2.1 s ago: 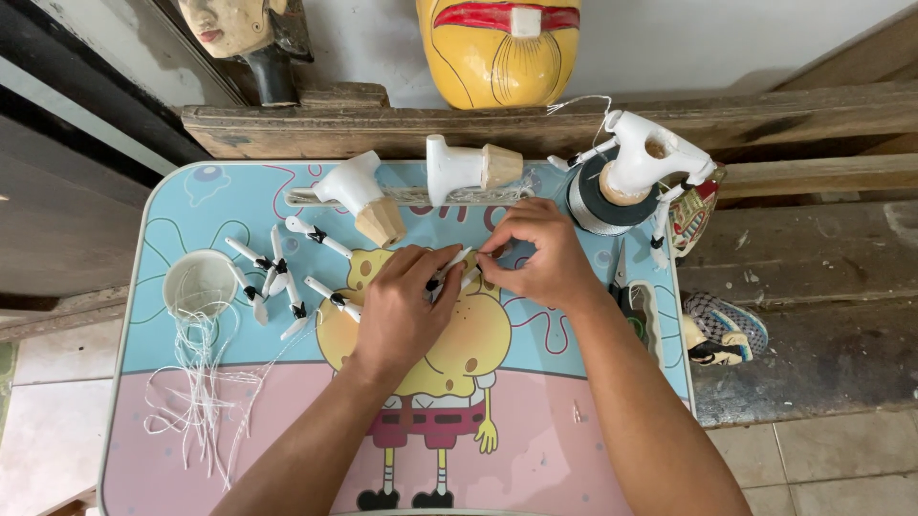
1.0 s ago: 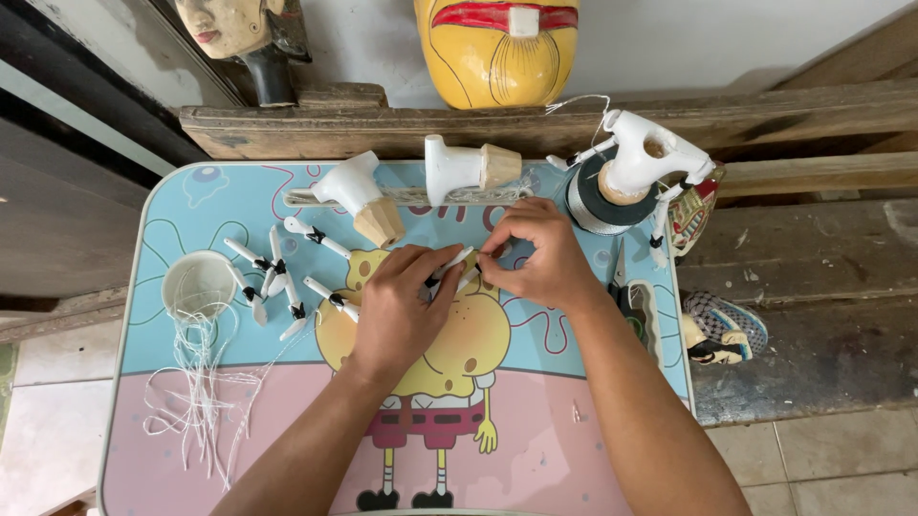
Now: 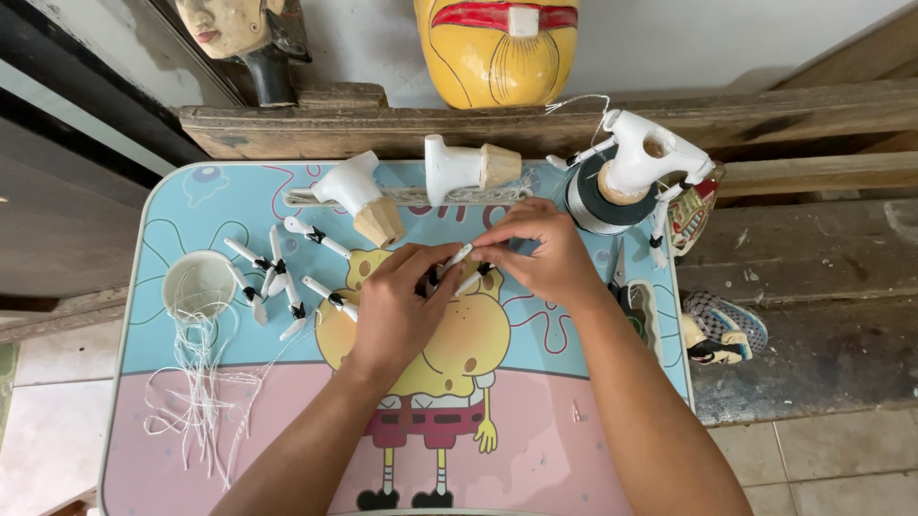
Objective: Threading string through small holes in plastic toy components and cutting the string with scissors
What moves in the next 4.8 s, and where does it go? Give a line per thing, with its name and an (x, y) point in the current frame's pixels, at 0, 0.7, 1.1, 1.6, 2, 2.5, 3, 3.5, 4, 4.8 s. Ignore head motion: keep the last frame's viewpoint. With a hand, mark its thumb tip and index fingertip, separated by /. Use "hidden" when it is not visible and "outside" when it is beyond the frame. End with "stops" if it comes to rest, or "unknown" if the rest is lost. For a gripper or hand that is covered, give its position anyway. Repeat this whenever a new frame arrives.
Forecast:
white jointed puppet arm with black tie: (450, 264) (428, 256) (431, 269) (431, 269) (433, 269) (431, 270) (434, 260) (451, 254) (454, 255) (460, 266)
left hand: (456, 264)/(456, 252) (432, 258)/(437, 244) (463, 264)/(454, 252) (458, 262)/(459, 255) (452, 262)/(456, 260) (451, 263)/(455, 264) (432, 266)/(452, 246) (454, 262)/(462, 240) (456, 264)/(464, 243) (467, 270)/(469, 244)

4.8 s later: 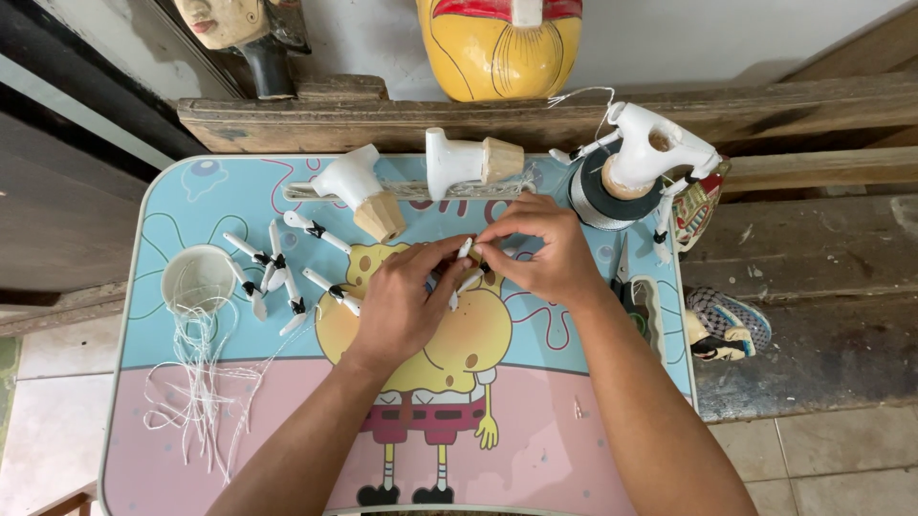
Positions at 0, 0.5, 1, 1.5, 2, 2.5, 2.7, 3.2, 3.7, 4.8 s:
white jointed puppet arm with black tie: (460, 261) (462, 262) (459, 268) (433, 278) (424, 276) (433, 281) stops
left hand: (468, 265)/(470, 239) (471, 268)/(462, 250) (464, 261)/(468, 257) (470, 262)/(473, 254) (460, 257)/(462, 252) (469, 263)/(471, 260) stops
right hand: (477, 243)/(478, 243) (470, 256)/(469, 226) (469, 267)/(474, 247) (470, 275)/(474, 243) (503, 232)/(482, 231) (503, 228)/(481, 233) (505, 219)/(484, 223) (562, 253)/(573, 210) (577, 261)/(581, 222) (558, 268)/(572, 215)

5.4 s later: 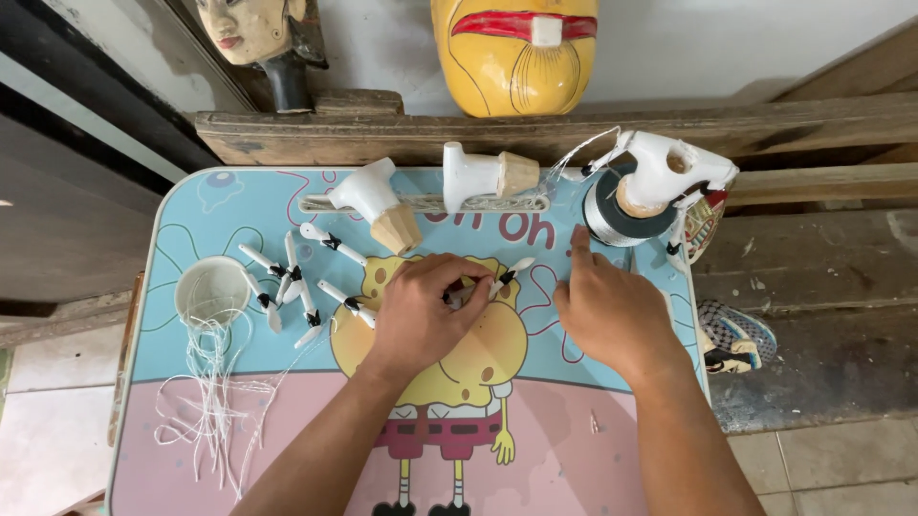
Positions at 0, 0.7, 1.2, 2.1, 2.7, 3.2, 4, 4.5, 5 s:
right hand: (568, 285)/(585, 233) (583, 285)/(597, 239) (575, 289)/(588, 235) (561, 289)/(584, 222) (561, 288)/(583, 219) (555, 280)/(573, 228) (571, 302)/(567, 285) (558, 342)/(556, 348) (529, 330)/(543, 314)

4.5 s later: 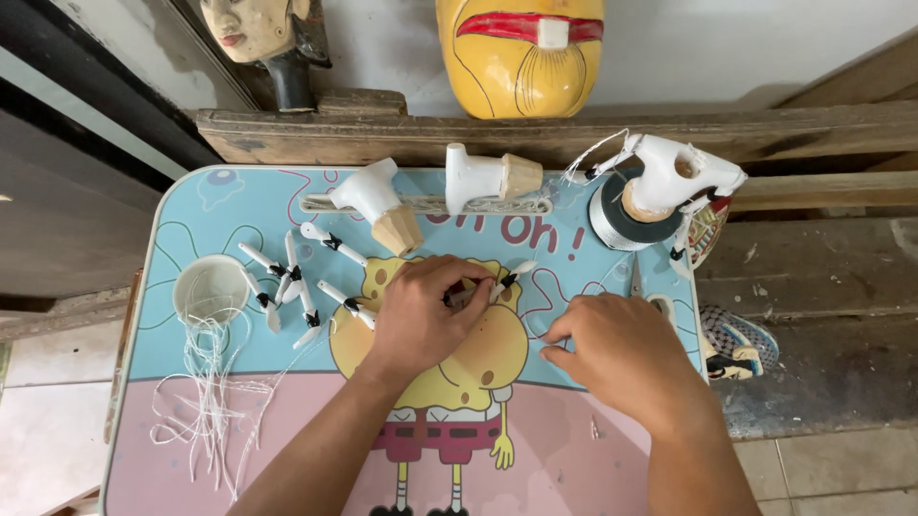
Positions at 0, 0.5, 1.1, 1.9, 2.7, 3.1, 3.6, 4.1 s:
white jointed puppet arm with black tie: (455, 295) (448, 291) (438, 287) (430, 285) stops
left hand: (487, 283)/(487, 279) (483, 277)/(485, 273) (471, 268)/(477, 265) (460, 260)/(466, 257) stops
right hand: (560, 347)/(558, 353) (531, 334)/(545, 318) (560, 284)/(558, 275) (571, 265)/(570, 258) (519, 271)/(521, 267) (519, 281)/(517, 284) stops

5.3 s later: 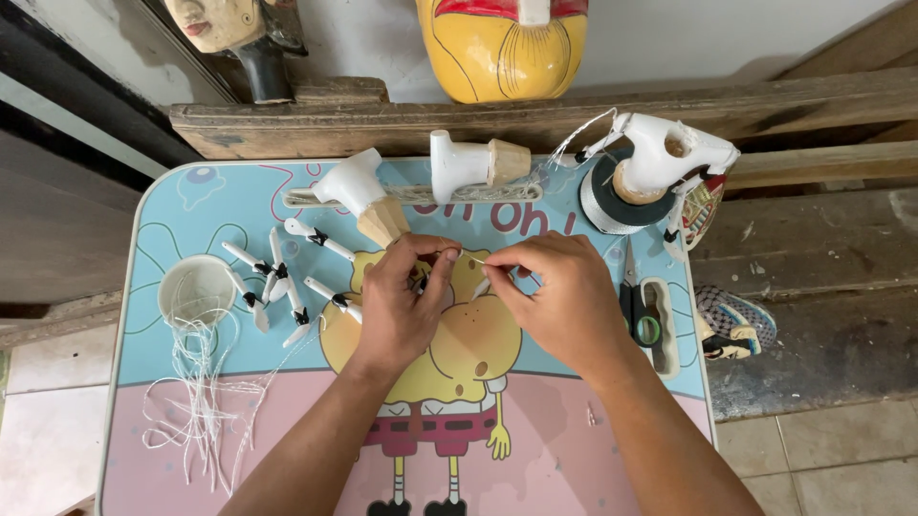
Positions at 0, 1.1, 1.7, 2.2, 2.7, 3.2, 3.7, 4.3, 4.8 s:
white jointed puppet arm with black tie: (419, 281) (425, 289) (425, 288) (421, 286) (421, 285) (420, 285) (451, 286) (480, 276) (488, 276)
short piece of white string: (472, 258) (483, 271) (494, 257) (503, 257) (507, 257) (511, 254) (513, 249) stops
left hand: (450, 252)/(452, 252) (461, 262)/(466, 261) (460, 260)/(464, 259) (450, 257)/(457, 256) (447, 256)/(453, 255) (448, 256)/(454, 255) (451, 251)/(456, 250) (437, 253)/(446, 253) (430, 254)/(442, 259)
right hand: (498, 266)/(488, 267) (497, 270)/(472, 244) (510, 247)/(504, 239) (546, 252)/(545, 250) (566, 249)/(560, 249) (575, 251)/(573, 248) (579, 246)/(574, 247) (574, 233)/(565, 238) (568, 230)/(562, 238)

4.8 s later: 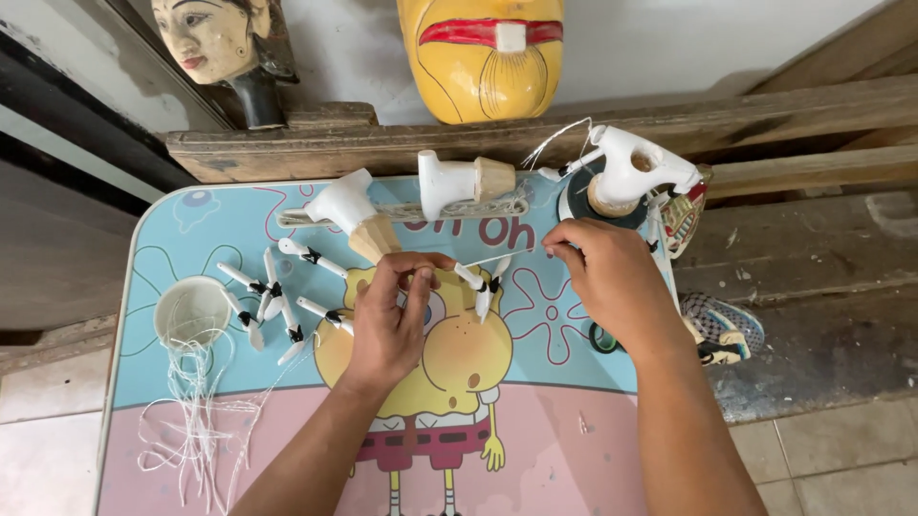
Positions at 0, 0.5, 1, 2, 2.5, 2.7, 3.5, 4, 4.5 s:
white jointed puppet arm with black tie: (478, 288) (474, 290) (464, 291) (476, 288) (482, 288) (480, 287) (500, 280) (516, 267) (518, 261)
short piece of white string: (496, 258) (494, 261) (490, 262) (491, 258) (489, 255) (478, 264) (475, 266) (480, 253) (495, 245)
left hand: (420, 268)/(432, 273) (418, 272)/(435, 279) (417, 275)/(432, 281) (413, 279)/(427, 292) (414, 284)/(429, 294) (414, 284)/(427, 295) (410, 280)/(425, 288) (415, 277)/(428, 277) (436, 280)/(440, 274)
right hand: (553, 242)/(548, 250) (554, 247)/(551, 255) (556, 241)/(552, 253) (551, 241)/(550, 253) (538, 243)/(525, 239) (522, 262)/(509, 225) (492, 267)/(481, 244) (507, 249)/(502, 233) (514, 236)/(510, 227)

